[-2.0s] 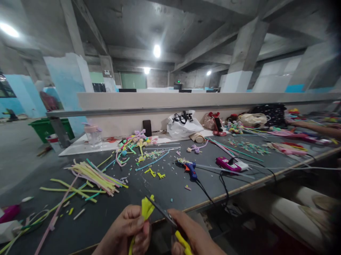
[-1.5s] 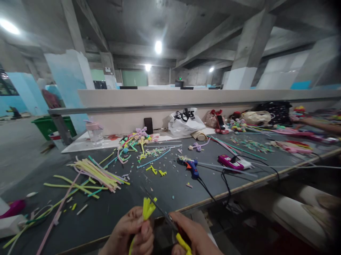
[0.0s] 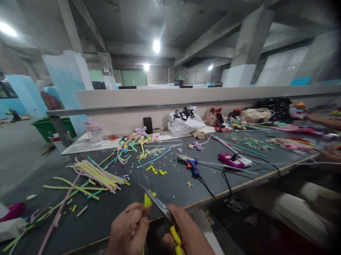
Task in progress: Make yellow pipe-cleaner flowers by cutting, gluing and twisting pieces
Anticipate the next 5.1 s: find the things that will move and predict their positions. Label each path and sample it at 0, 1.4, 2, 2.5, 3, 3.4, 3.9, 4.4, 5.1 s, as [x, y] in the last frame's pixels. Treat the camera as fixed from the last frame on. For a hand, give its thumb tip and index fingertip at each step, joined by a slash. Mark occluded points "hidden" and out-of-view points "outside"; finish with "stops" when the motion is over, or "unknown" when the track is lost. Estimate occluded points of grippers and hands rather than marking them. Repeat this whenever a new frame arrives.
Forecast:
yellow pipe-cleaner flower: [148, 201] hidden [146, 236] [146, 220] [121, 167] [130, 149] [141, 154] [143, 152] [144, 153]
scissors with red and yellow handles: [172, 222] [170, 244] [170, 237] [169, 233] [146, 181] [137, 178] stops
right hand: [164, 238]/[163, 209] outside/[159, 240] outside/[159, 239] outside/[158, 239] [146, 191]/[144, 175] [134, 160]/[135, 163] [140, 155]/[139, 154] [141, 152]/[141, 152] [143, 153]/[143, 152]

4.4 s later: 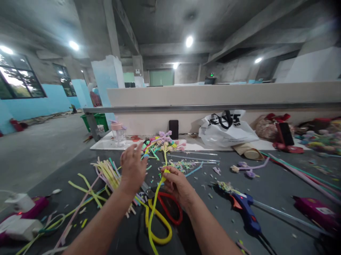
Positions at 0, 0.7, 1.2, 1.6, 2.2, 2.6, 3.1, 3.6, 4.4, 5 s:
yellow pipe-cleaner flower: [166, 173] [167, 174] [166, 176] [167, 178] [166, 178] [167, 178] [166, 178] [165, 164] [162, 167] [162, 167]
left hand: [145, 157]/[140, 145] [164, 174]/[169, 182] [166, 179]/[165, 184] [166, 180]/[166, 187] [166, 181]/[161, 186] [166, 179]/[164, 186] [166, 181]/[162, 189] [166, 171]/[165, 173] [161, 173]/[160, 176] [161, 173]/[164, 176]
right hand: [164, 174]/[163, 172] [166, 175]/[166, 172] [165, 176]/[164, 173] [166, 176]/[166, 174] [164, 178]/[166, 176] [164, 178]/[166, 177] [164, 179]/[165, 176] [183, 162]/[182, 161] [216, 124]/[211, 124] [247, 212]/[253, 219]

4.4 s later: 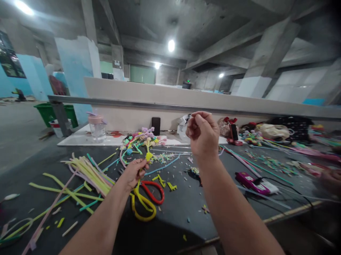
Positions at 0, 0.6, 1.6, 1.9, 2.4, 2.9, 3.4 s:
yellow pipe-cleaner flower: [149, 157] [149, 157] [153, 158] [155, 160] [156, 160] [158, 161] [158, 162]
blue hot glue gun: [198, 175] [206, 182] [214, 174] [198, 178] [183, 181] [181, 182] [179, 182]
left hand: [148, 161]/[147, 165] [148, 161]/[150, 164] [151, 164]/[153, 166] [153, 165]/[155, 167] [154, 164]/[153, 168] [157, 165]/[153, 170] [157, 166]/[153, 171]
right hand: [195, 118]/[192, 118] [210, 184]/[213, 188] [208, 177]/[209, 173] [192, 183]/[187, 180] [172, 186]/[174, 181] unknown

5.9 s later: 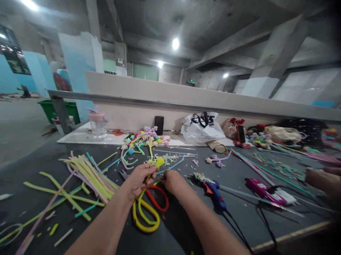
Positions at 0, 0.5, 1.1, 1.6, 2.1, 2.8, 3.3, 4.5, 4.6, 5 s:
yellow pipe-cleaner flower: [159, 163] [160, 165] [162, 170] [163, 171] [163, 172] [161, 173] [161, 172] [158, 164] stops
left hand: [158, 167]/[157, 171] [159, 168]/[155, 174] [160, 173]/[159, 177] [160, 175]/[160, 179] [160, 177]/[160, 180] [159, 178]/[159, 181] [159, 177]/[158, 181] [158, 168]/[155, 172] stops
right hand: [164, 182]/[163, 182] [167, 174]/[165, 174] [170, 172]/[165, 174] [169, 172]/[167, 168] [169, 173]/[167, 169] [168, 173]/[167, 169] [168, 173]/[168, 169] [167, 179]/[163, 179] [168, 177]/[162, 175] [168, 173]/[166, 170]

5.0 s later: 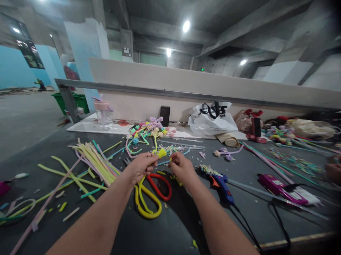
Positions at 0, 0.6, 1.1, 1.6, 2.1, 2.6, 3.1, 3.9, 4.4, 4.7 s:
blue hot glue gun: [221, 184] [221, 184] [221, 184] [223, 180] [210, 172] [192, 175] [191, 173] [205, 174] [216, 181] [217, 181]
short yellow pipe-cleaner piece: [171, 160] [171, 156] [172, 170] stops
left hand: [161, 157]/[157, 161] [161, 161]/[158, 165] [159, 159]/[157, 164] [160, 159]/[157, 165] [161, 160]/[159, 164] [161, 163]/[161, 165] [161, 164]/[162, 165] stops
right hand: [172, 164]/[170, 160] [177, 154]/[177, 156] [207, 171]/[204, 173] [223, 183]/[222, 183] [202, 178]/[199, 173] [186, 182]/[186, 175] [184, 182]/[185, 172] [202, 172]/[196, 174] [216, 172]/[231, 184] [179, 172]/[178, 174]

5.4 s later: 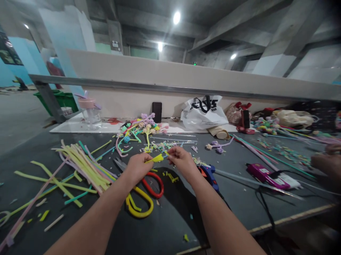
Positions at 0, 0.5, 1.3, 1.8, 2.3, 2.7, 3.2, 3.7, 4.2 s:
right hand: [170, 156]/[168, 154] [167, 159]/[163, 159] [165, 159]/[163, 161] [165, 159]/[163, 162] [165, 158]/[163, 158] [164, 159]/[162, 159] [164, 155]/[163, 153] [164, 155]/[163, 152] [170, 153]/[167, 147]

